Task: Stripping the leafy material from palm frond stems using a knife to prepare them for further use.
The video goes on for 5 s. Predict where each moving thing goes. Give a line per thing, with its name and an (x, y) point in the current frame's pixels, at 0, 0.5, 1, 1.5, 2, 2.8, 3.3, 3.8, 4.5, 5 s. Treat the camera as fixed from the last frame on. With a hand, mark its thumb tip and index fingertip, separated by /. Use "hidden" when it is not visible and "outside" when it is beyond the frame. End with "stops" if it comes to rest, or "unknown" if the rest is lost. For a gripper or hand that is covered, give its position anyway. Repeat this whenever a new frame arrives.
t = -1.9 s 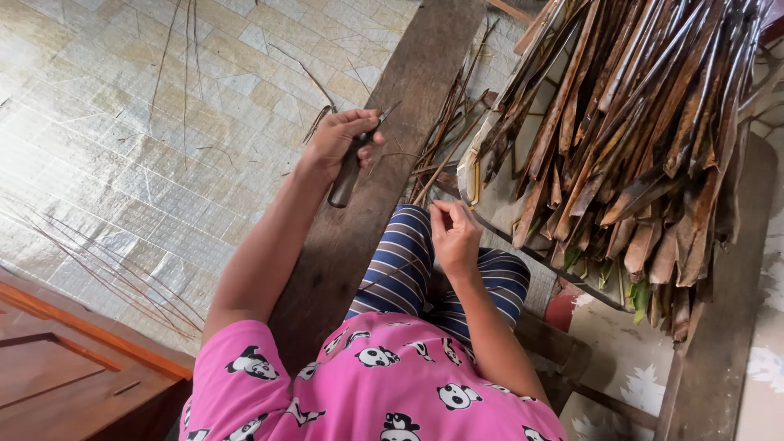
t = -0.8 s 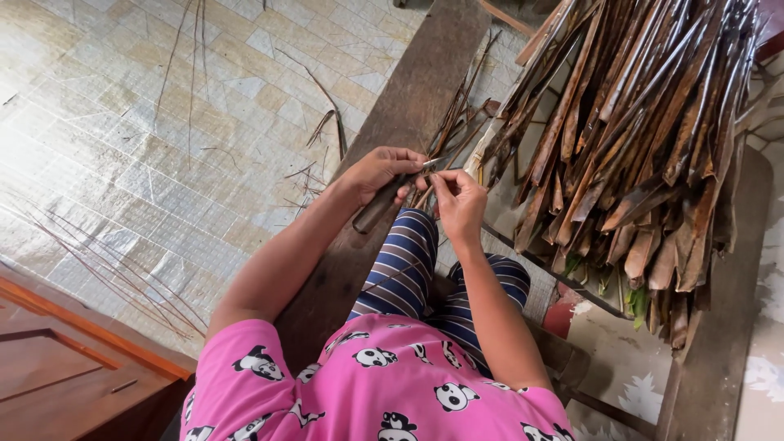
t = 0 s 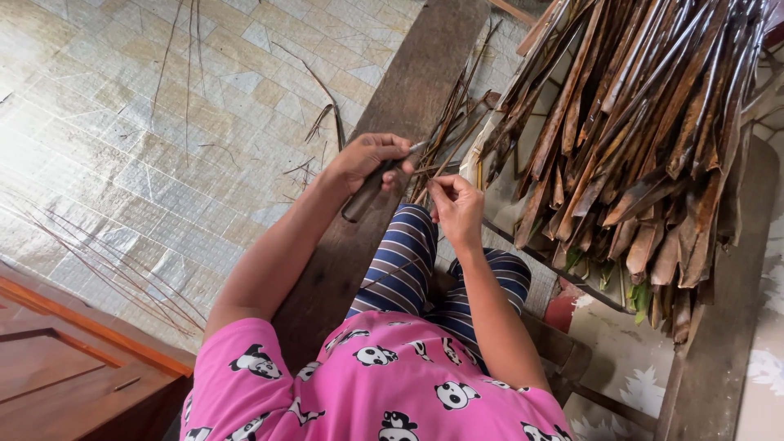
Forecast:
small knife with dark wooden handle: (379, 179) (349, 150) (348, 155) (365, 163) (399, 198) (391, 191) (377, 163) (393, 188) (384, 178) (366, 149)
thin palm leaf midrib: (413, 154) (404, 173) (412, 174) (409, 166) (431, 158) (423, 155) (402, 150) (426, 148) (413, 149) (418, 162)
left hand: (409, 150)/(409, 148) (374, 115)/(373, 113) (375, 120)/(381, 114) (389, 128)/(392, 123) (427, 172)/(429, 168) (419, 164)/(420, 162) (395, 129)/(396, 123) (417, 160)/(421, 150) (407, 149)/(409, 144) (371, 113)/(370, 98)
right hand: (430, 184)/(429, 185) (435, 213)/(432, 214) (444, 211)/(442, 211) (434, 205)/(432, 201) (440, 183)/(440, 179) (432, 183)/(431, 184) (428, 195)/(428, 195) (435, 178)/(435, 179) (429, 195)/(428, 196) (439, 208)/(439, 206)

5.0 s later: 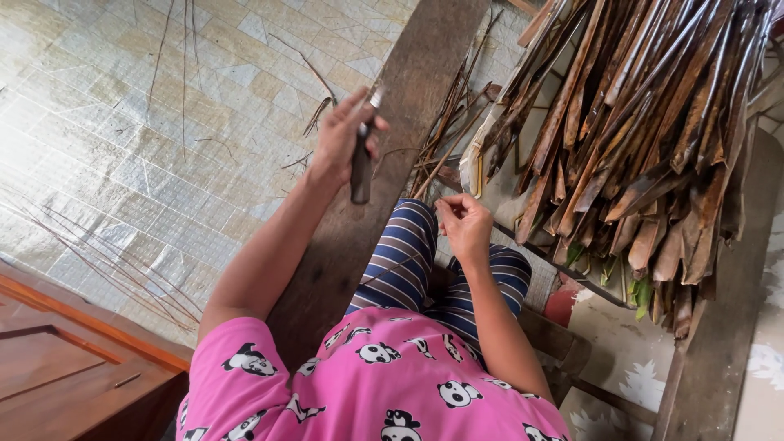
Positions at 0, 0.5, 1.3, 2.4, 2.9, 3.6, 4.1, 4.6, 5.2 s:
small knife with dark wooden handle: (364, 143) (405, 195) (394, 184) (394, 193) (382, 176) (388, 183) (399, 196) (386, 177) (361, 156)
thin palm leaf midrib: (416, 157) (432, 146) (423, 149) (427, 148) (418, 148) (430, 152) (429, 152) (418, 150) (422, 186)
left hand: (369, 106)/(368, 91) (429, 165)/(433, 159) (422, 155)/(425, 154) (423, 168)/(428, 161) (410, 148)/(414, 141) (411, 154)/(418, 144) (429, 172)/(433, 168) (413, 149)/(418, 143) (381, 121)/(386, 115)
right hand: (438, 203)/(439, 201) (438, 174)/(439, 175) (434, 180)/(436, 180) (434, 176)/(434, 175) (430, 188)/(431, 190) (445, 193)/(446, 193) (441, 184)/(444, 182) (441, 201)/(444, 201) (459, 246)/(461, 248)

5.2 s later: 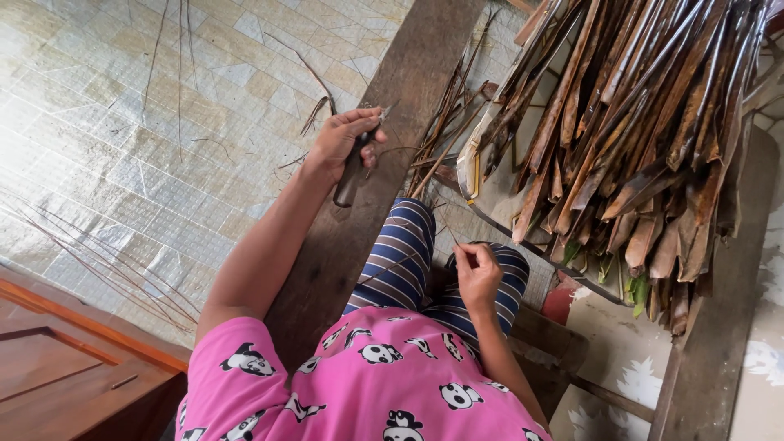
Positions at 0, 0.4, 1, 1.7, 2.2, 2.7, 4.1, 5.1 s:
small knife with dark wooden handle: (359, 154) (355, 150) (375, 126) (416, 86) (383, 96) (373, 148) (416, 187) (392, 209)
thin palm leaf midrib: (420, 184) (428, 196) (456, 199) (473, 222) (479, 221) (470, 218) (457, 177) (417, 141)
left hand: (379, 119)/(383, 113) (371, 116)/(374, 109) (406, 84)/(410, 96) (466, 105)/(435, 103) (440, 99)/(413, 105) (424, 139)/(422, 110) (453, 161)/(453, 157) (416, 174)/(429, 163)
right hand: (457, 244)/(459, 246) (475, 269)/(477, 269) (486, 284)/(489, 282) (490, 287)/(491, 285) (491, 278)/(490, 278) (481, 276)/(483, 272) (482, 253)/(482, 252) (435, 192)/(439, 188)

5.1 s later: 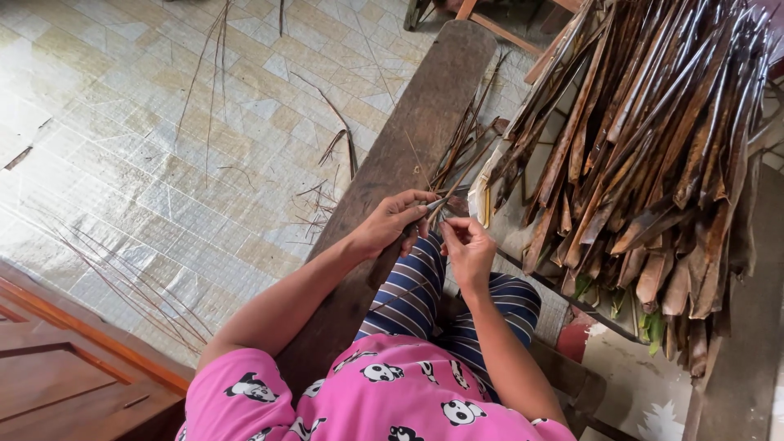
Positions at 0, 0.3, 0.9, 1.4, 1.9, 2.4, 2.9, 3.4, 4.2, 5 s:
small knife with dark wooden handle: (401, 240) (402, 240) (390, 218) (399, 236) (404, 241) (402, 242) (404, 240) (404, 236) (405, 239) (392, 222)
thin palm leaf midrib: (425, 178) (426, 179) (408, 172) (422, 176) (429, 184) (431, 191) (431, 194) (429, 190) (429, 190) (421, 186)
left hand: (424, 208)/(437, 198) (427, 211)/(438, 203) (404, 185)/(412, 173) (421, 204)/(430, 193) (429, 212)/(436, 203) (426, 213)/(433, 205) (425, 212)/(433, 203) (425, 208)/(432, 199) (429, 210)/(434, 203) (416, 195)/(421, 186)
right hand: (442, 225)/(446, 221) (442, 225)/(445, 223) (443, 242)/(445, 239) (445, 234)/(445, 232) (437, 215)/(437, 214) (435, 221)/(433, 221) (435, 217)/(433, 218) (439, 210)/(434, 212) (441, 212)/(434, 217) (436, 221)/(430, 223)

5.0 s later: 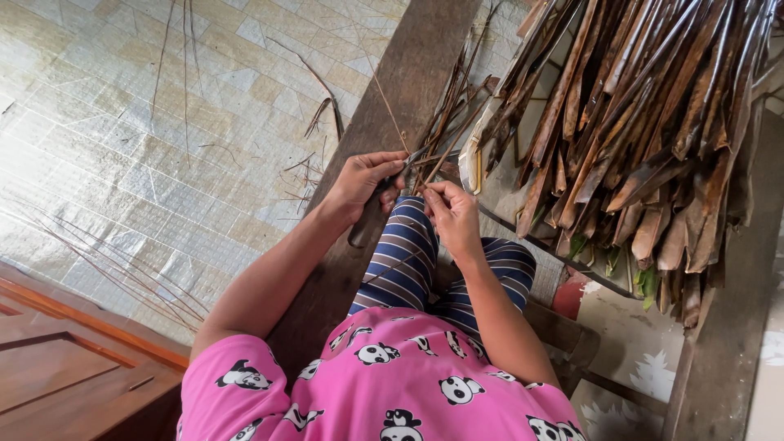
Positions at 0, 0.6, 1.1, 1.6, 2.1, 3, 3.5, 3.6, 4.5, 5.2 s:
small knife with dark wooden handle: (380, 195) (354, 127) (404, 196) (398, 189) (388, 181) (394, 198) (386, 192) (382, 187) (387, 196) (368, 176)
thin palm leaf midrib: (408, 154) (408, 157) (430, 152) (426, 150) (423, 163) (425, 160) (421, 158) (418, 157) (422, 159) (424, 171)
left hand: (403, 164)/(408, 154) (362, 86)/(364, 71) (427, 168)/(432, 159) (421, 159)/(423, 155) (409, 149)/(410, 146) (422, 171)/(428, 164) (416, 162)/(419, 157) (410, 155)/(413, 151) (417, 167)/(422, 162) (388, 138)/(393, 124)
right hand: (426, 191)/(420, 194) (440, 199)/(432, 204) (441, 173)/(436, 171) (437, 175)/(434, 173) (440, 204)/(434, 202) (433, 184)/(429, 184) (441, 194)/(435, 193) (441, 197)/(435, 197) (435, 186)/(429, 187) (443, 210)/(436, 211)

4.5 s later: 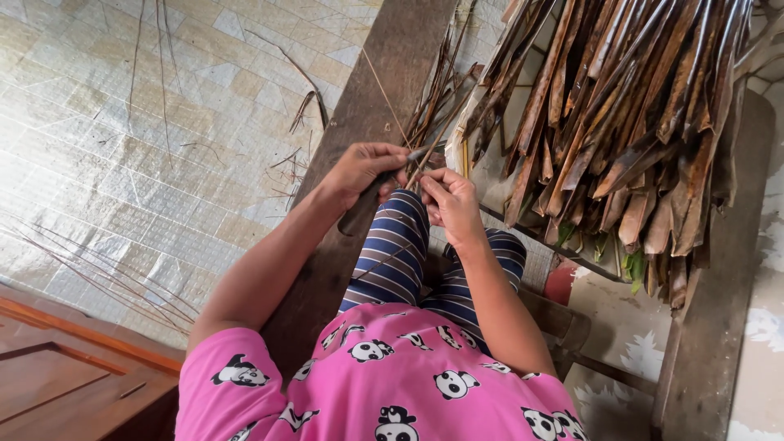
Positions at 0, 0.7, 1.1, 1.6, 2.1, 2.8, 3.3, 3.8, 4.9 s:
small knife with dark wooden handle: (375, 189) (355, 169) (380, 194) (370, 185) (352, 158) (376, 188) (334, 144) (385, 202) (370, 176)
thin palm leaf midrib: (409, 149) (412, 161) (407, 154) (405, 152) (401, 159) (411, 152) (403, 165) (413, 155) (407, 172)
left hand: (405, 158)/(410, 153) (374, 129)/(379, 114) (410, 167)/(411, 164) (401, 158)/(401, 154) (362, 118)/(365, 109) (403, 155)/(406, 152) (336, 100)/(338, 91) (415, 175)/(419, 170) (386, 139)/(391, 132)
right hand: (423, 176)/(418, 178) (432, 200)/(425, 202) (419, 177)/(415, 181) (421, 185)/(417, 184) (428, 194)/(423, 193) (427, 180)/(422, 176) (438, 202)/(433, 203) (426, 182)/(421, 184) (430, 213)/(423, 212)

